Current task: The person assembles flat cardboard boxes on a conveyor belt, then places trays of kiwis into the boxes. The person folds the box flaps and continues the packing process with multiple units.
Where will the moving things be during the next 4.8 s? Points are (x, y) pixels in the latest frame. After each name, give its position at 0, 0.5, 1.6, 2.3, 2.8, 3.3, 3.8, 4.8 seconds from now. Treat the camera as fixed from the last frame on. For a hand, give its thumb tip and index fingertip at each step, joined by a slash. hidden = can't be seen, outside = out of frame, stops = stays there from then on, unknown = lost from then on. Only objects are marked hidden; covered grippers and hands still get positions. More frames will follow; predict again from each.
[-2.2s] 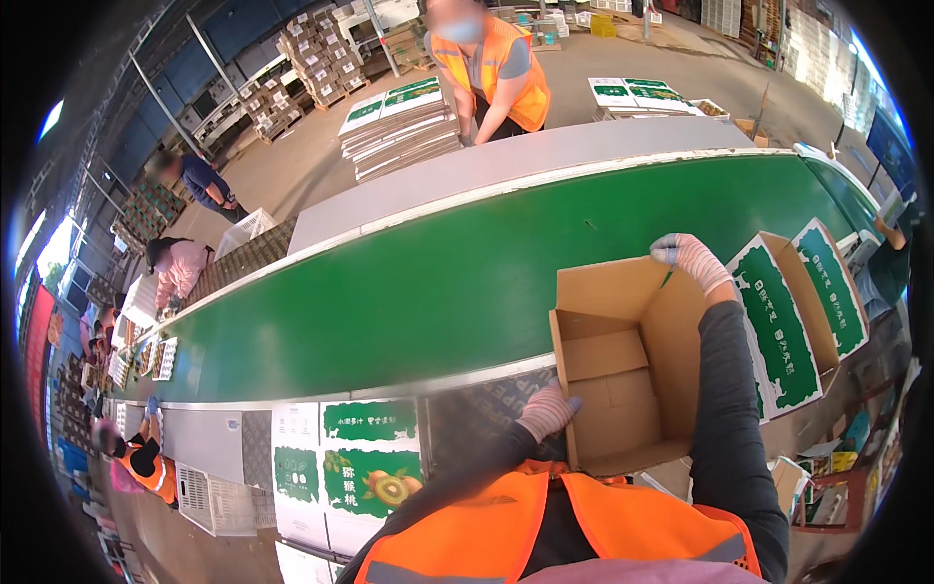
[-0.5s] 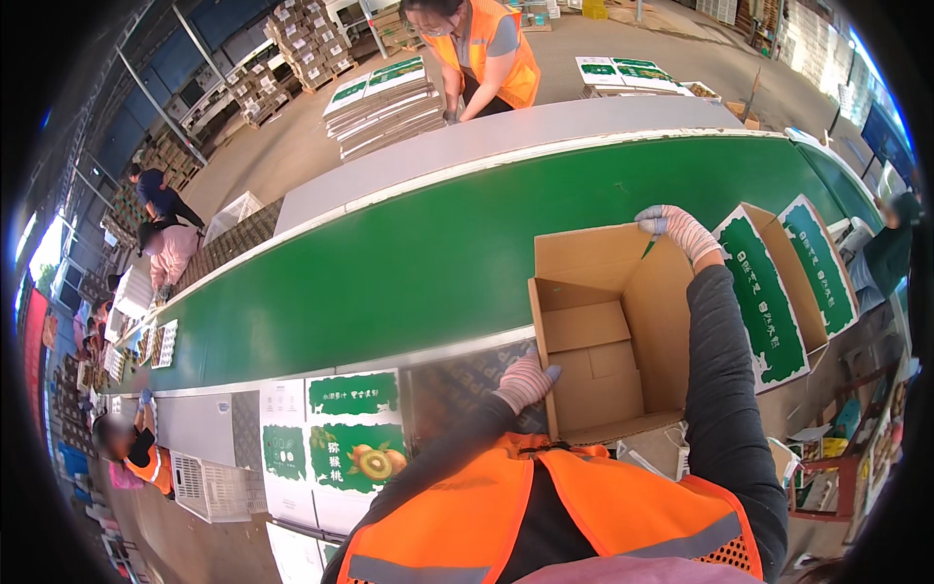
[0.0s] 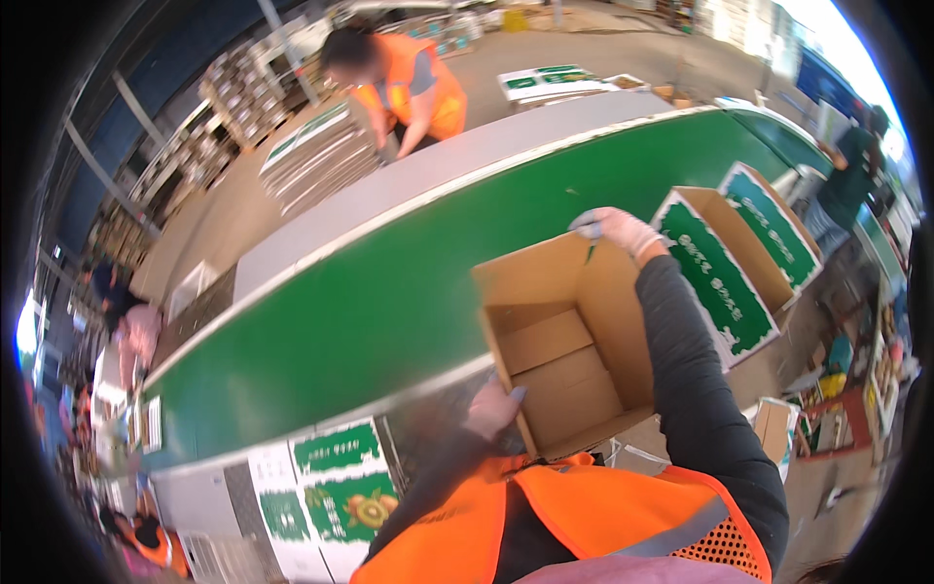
open cardboard box: (565, 343) (552, 331) (548, 336) (564, 348) (565, 343) (568, 336) (572, 332) (582, 329)
left hand: (521, 390)/(503, 383) (502, 385)/(504, 382) (510, 383)/(503, 380) (527, 387)/(507, 386) (524, 384)/(510, 384) (527, 380)/(512, 379) (532, 379)/(517, 378) (541, 379)/(524, 383)
right hand: (581, 235)/(572, 230) (560, 234)/(558, 229) (560, 236)/(558, 229) (580, 230)/(576, 229) (577, 229)/(574, 227) (577, 222)/(577, 225) (582, 219)/(581, 220) (598, 216)/(599, 220)

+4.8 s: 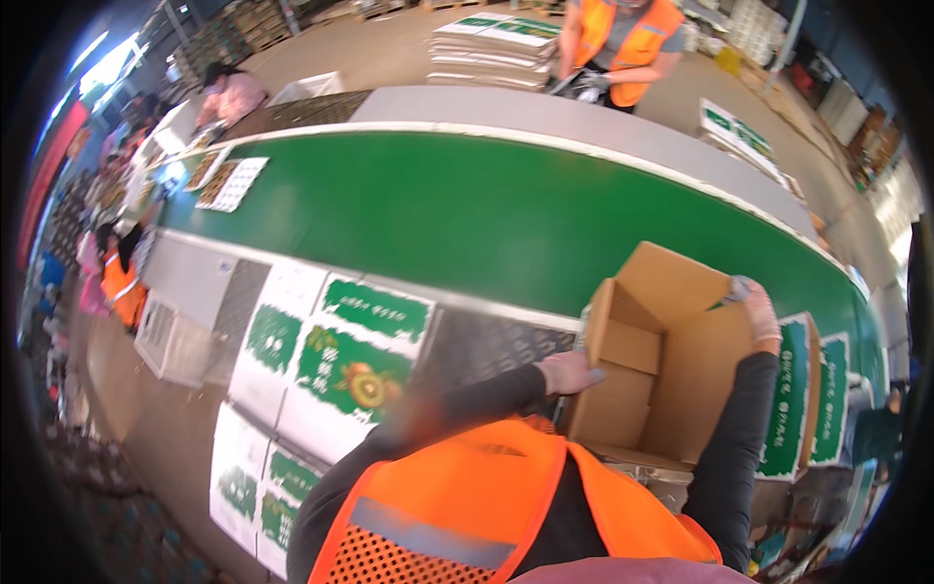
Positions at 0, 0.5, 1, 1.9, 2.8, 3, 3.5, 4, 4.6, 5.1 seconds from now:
open cardboard box: (660, 358) (652, 360) (647, 366) (641, 368) (695, 395) (709, 395) (697, 372) (699, 382) (655, 381) (640, 365)
white lidded kiwi tray: (231, 184) (231, 184) (231, 184) (231, 184) (231, 184) (231, 184) (305, 140) (325, 166) (451, 172) (504, 217)
left hand: (604, 374)/(582, 366) (602, 376)/(584, 358) (593, 376)/(570, 365) (457, 274)/(441, 268) (334, 231)/(322, 229) (319, 224)/(309, 221) (292, 210)/(289, 213) (404, 224)/(403, 226) (417, 234)/(422, 225) (455, 225)/(451, 230)
right hand: (732, 280)/(728, 284) (732, 276)/(728, 278) (724, 275)/(719, 276) (718, 281)/(715, 286) (772, 331)/(778, 330) (798, 346)/(800, 345) (780, 338)/(785, 346) (779, 327)/(790, 327) (735, 300)/(744, 311) (716, 284)/(727, 300)

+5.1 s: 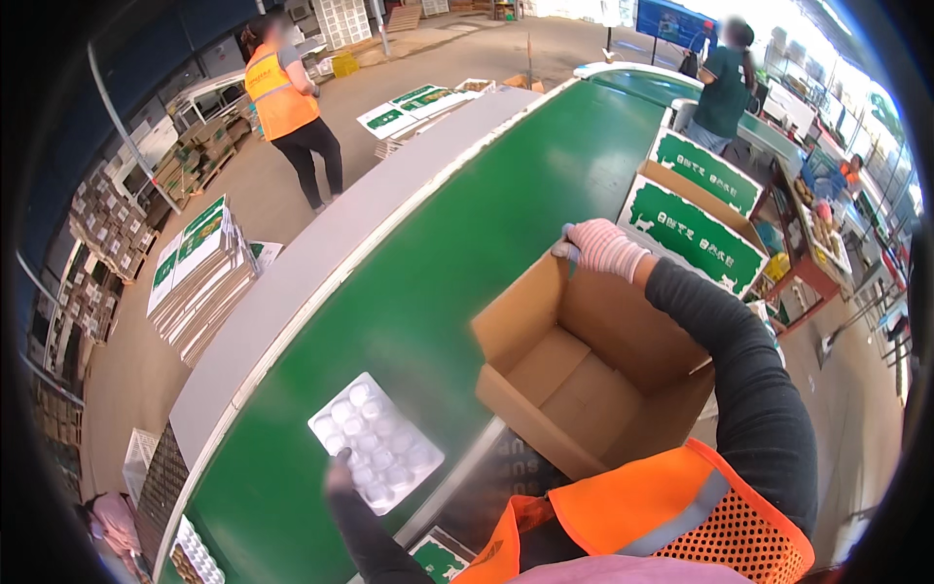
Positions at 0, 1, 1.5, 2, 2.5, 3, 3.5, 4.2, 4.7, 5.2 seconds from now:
open cardboard box: (587, 368) (585, 373) (550, 342) (537, 350) (546, 355) (576, 371) (580, 372) (603, 340) (597, 355) (582, 356)
white lidded kiwi tray: (376, 442) (392, 473) (583, 394) (570, 389) (574, 388) (566, 393) (582, 384) stops
white lidded kiwi tray: (194, 556) (194, 556) (194, 556) (194, 556) (194, 556) (194, 556) (194, 556) (226, 513) (276, 538) (376, 442)
left hand: (345, 449)/(347, 453) (328, 503)/(334, 458) (535, 400)/(503, 381) (548, 397)/(516, 386) (561, 383)/(533, 376) (555, 421)/(547, 416) (413, 437)/(409, 436) (277, 499)/(272, 502) (364, 428)/(340, 410) (352, 458)/(337, 463)
right hand: (556, 249)/(574, 244) (541, 250)/(556, 244) (530, 242)/(527, 244) (521, 253)/(519, 252) (528, 249)/(526, 249) (531, 245)/(537, 239) (547, 239)/(561, 229) (610, 218)/(617, 212) (580, 226)/(587, 213) (593, 344)/(586, 331)

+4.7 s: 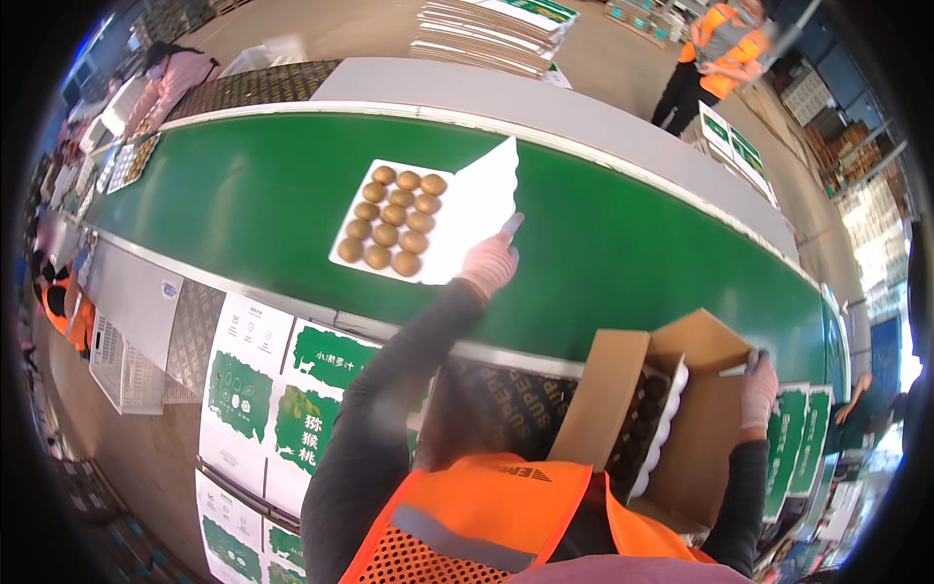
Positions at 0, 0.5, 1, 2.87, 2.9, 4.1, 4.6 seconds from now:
open cardboard box: (664, 423) (665, 412) (665, 412) (665, 412) (665, 412) (628, 392) (633, 385)
white lidded kiwi tray: (649, 426) (650, 424) (631, 405) hidden hidden hidden hidden
white lidded kiwi tray: (426, 219) (489, 265) (524, 286) (703, 455) (699, 454) (683, 456) (677, 453)
left hand: (500, 250)/(504, 218) (442, 250)/(424, 237) (481, 259)/(477, 251) (640, 400)/(631, 388) (638, 400)/(627, 389) (620, 385)/(635, 365) (619, 380)/(625, 365)
right hand: (753, 354)/(760, 354) (668, 415)/(673, 403) (582, 442)/(591, 384) (578, 517)/(580, 501) (578, 516)/(579, 502) (705, 341)/(721, 329) (707, 328)/(729, 325)

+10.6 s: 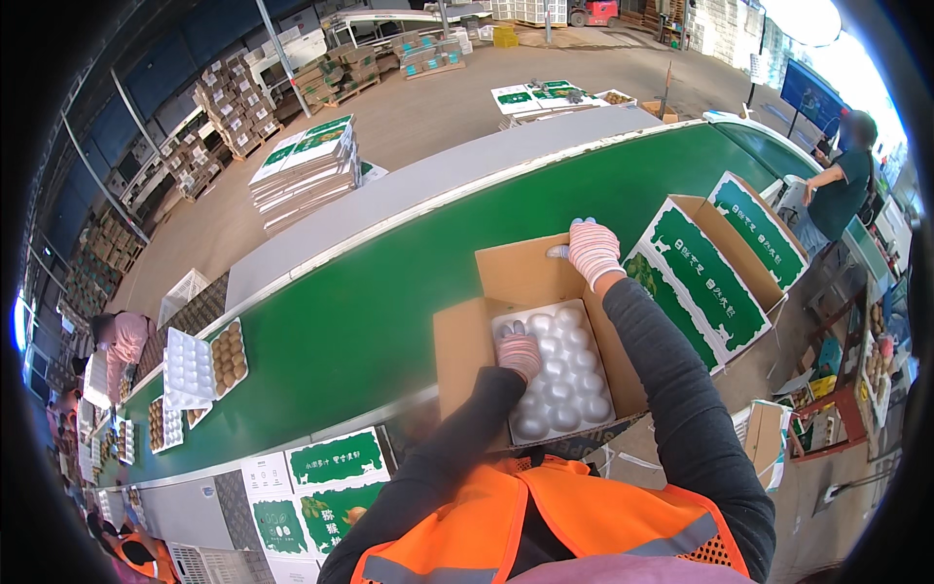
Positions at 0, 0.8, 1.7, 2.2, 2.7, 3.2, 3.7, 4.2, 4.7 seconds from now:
open cardboard box: (541, 345) (545, 347) (549, 350) (544, 350) (577, 358) (601, 363) (593, 373) (577, 369) (542, 363)
white lidded kiwi tray: (206, 364) (206, 364) (206, 364) (206, 364) (206, 364) (240, 284) (289, 288) (354, 326) (357, 316)
left hand: (530, 354)/(527, 348) (544, 333)/(535, 318) (349, 434)/(343, 436) (350, 435)/(345, 438) (306, 376)/(295, 389) (236, 316)/(253, 324) (342, 317)/(322, 310) (355, 367)/(358, 352) (366, 346)/(372, 353)
right hand: (549, 254)/(580, 235) (554, 255)/(583, 234) (565, 256)/(594, 236) (568, 256)/(595, 235) (598, 253)/(619, 232) (623, 255)/(645, 233) (625, 265)/(650, 242) (607, 264)/(631, 239) (575, 265)/(603, 239)

